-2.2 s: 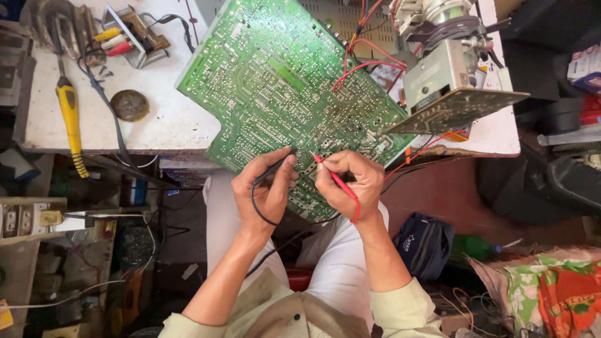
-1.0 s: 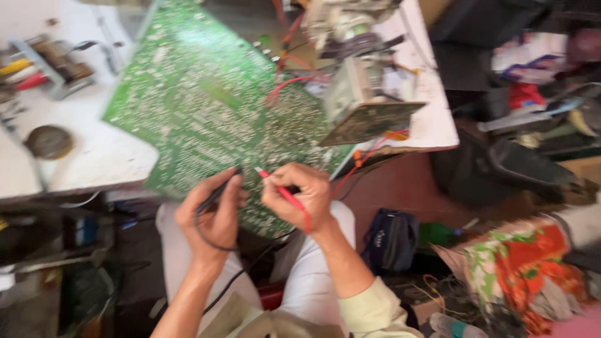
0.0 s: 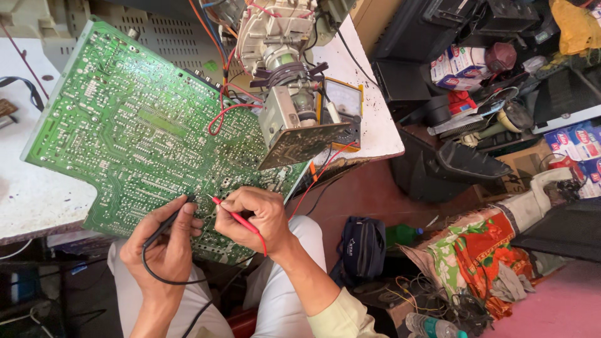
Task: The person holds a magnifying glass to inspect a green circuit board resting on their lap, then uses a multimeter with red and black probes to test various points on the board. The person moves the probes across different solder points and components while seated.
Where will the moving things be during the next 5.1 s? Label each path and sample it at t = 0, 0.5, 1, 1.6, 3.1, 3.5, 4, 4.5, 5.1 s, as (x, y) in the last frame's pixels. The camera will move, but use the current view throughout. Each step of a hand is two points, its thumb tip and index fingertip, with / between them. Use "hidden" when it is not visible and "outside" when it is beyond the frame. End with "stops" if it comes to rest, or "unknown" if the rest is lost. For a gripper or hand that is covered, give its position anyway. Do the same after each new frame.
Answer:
red multimeter probe: (237, 216) (242, 214) (241, 214) (240, 215) (266, 224) (260, 226) (256, 227) (255, 225) (249, 221)
black multimeter probe: (167, 222) (174, 220) (170, 223) (168, 222) (179, 241) (179, 240) (180, 235) (181, 233) (178, 227)
left hand: (189, 208)/(185, 197) (193, 207)/(189, 196) (192, 208)/(188, 197) (189, 208)/(184, 197) (201, 227)/(198, 217) (199, 226)/(196, 216) (201, 223)/(197, 212) (200, 221)/(197, 210) (197, 214)/(193, 203)
right hand: (218, 209)/(234, 209) (224, 209)/(236, 208) (225, 208)/(238, 211) (221, 207)/(236, 209) (249, 214)/(258, 214) (244, 214)/(253, 217) (240, 216)/(248, 218) (238, 216)/(246, 214) (232, 213)/(241, 211)

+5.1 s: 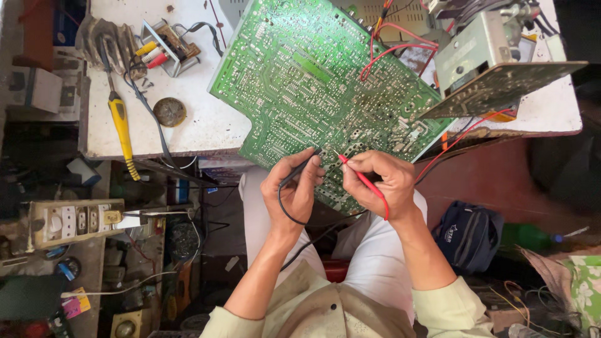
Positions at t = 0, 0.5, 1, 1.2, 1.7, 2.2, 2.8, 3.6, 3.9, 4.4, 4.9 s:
red multimeter probe: (362, 176) (351, 175) (346, 172) (346, 173) (348, 173) (348, 172) (360, 171) (366, 167) (364, 168) (359, 168) (356, 167)
black multimeter probe: (299, 168) (291, 169) (287, 169) (287, 170) (289, 169) (289, 169) (300, 168) (305, 169) (305, 170) (304, 170) (299, 172)
right hand: (346, 165)/(355, 165) (336, 166)/(342, 164) (329, 167)/(338, 164) (330, 167)/(338, 164) (331, 167)/(340, 165) (331, 166)/(340, 164) (343, 164)/(350, 163) (350, 158)/(355, 158) (346, 159)/(356, 161) (342, 161)/(349, 161) (340, 161)/(346, 161)

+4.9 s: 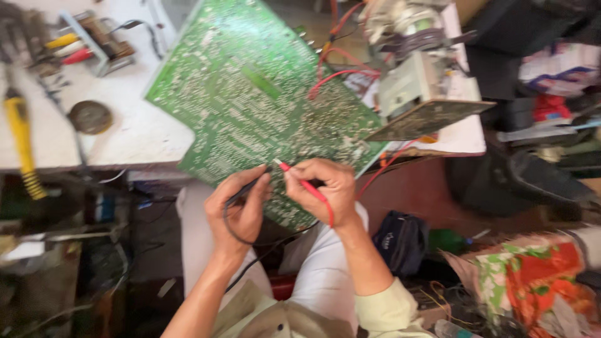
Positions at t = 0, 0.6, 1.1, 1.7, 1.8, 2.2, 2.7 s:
black multimeter probe: (246, 187) (238, 184) (243, 185) (247, 182) (245, 184) (232, 184) (234, 184)
left hand: (264, 178)/(263, 169) (257, 176)/(253, 165) (260, 177)/(257, 167) (266, 175)/(263, 164) (262, 176)/(261, 166) (252, 174)/(250, 164) (254, 174)/(251, 164)

